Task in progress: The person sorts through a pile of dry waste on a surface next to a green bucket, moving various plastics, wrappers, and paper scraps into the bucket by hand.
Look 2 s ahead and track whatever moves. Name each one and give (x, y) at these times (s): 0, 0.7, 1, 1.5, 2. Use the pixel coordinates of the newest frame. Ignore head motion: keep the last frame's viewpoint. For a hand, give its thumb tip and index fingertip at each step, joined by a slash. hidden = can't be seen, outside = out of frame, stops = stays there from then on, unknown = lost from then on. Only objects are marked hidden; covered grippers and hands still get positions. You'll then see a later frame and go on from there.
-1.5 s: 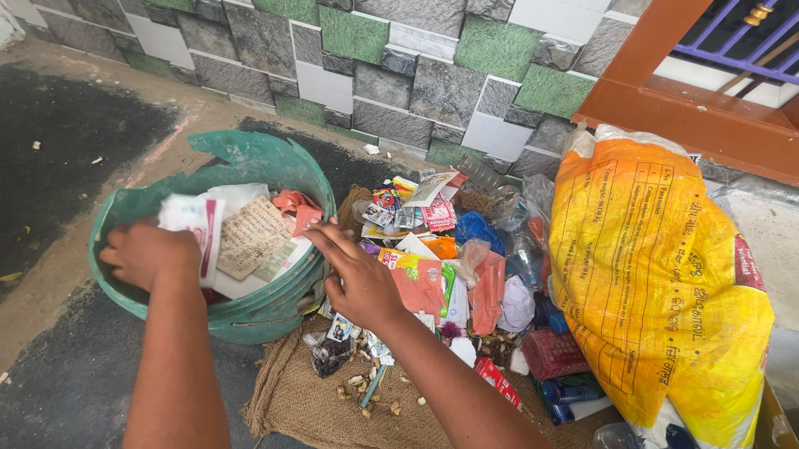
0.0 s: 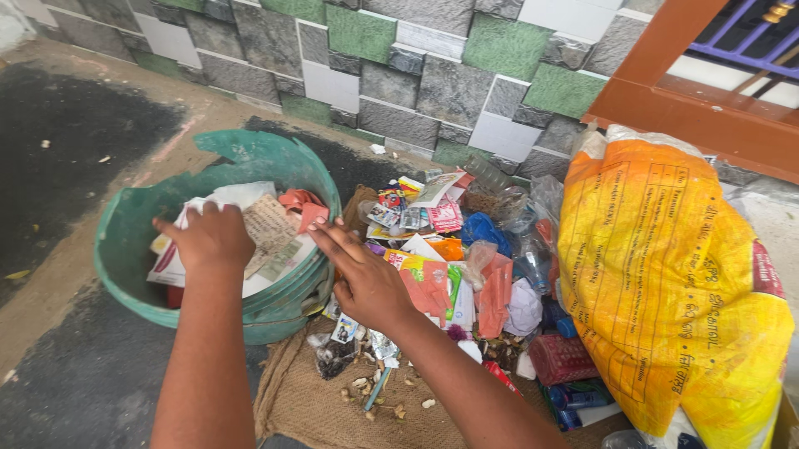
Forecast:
white and red printed packet: (178, 249) (197, 239) stops
salmon-pink paper scrap: (427, 289) (427, 289) (421, 277) (426, 278) (438, 248)
left hand: (237, 235)/(232, 207) (404, 279)/(405, 268) (404, 313)/(399, 288) (405, 303)/(402, 285) (415, 240)/(419, 236)
right hand: (345, 280)/(315, 227) (429, 311)/(421, 276) (430, 316)/(417, 286) (431, 319)/(416, 293) (437, 297)/(427, 264)

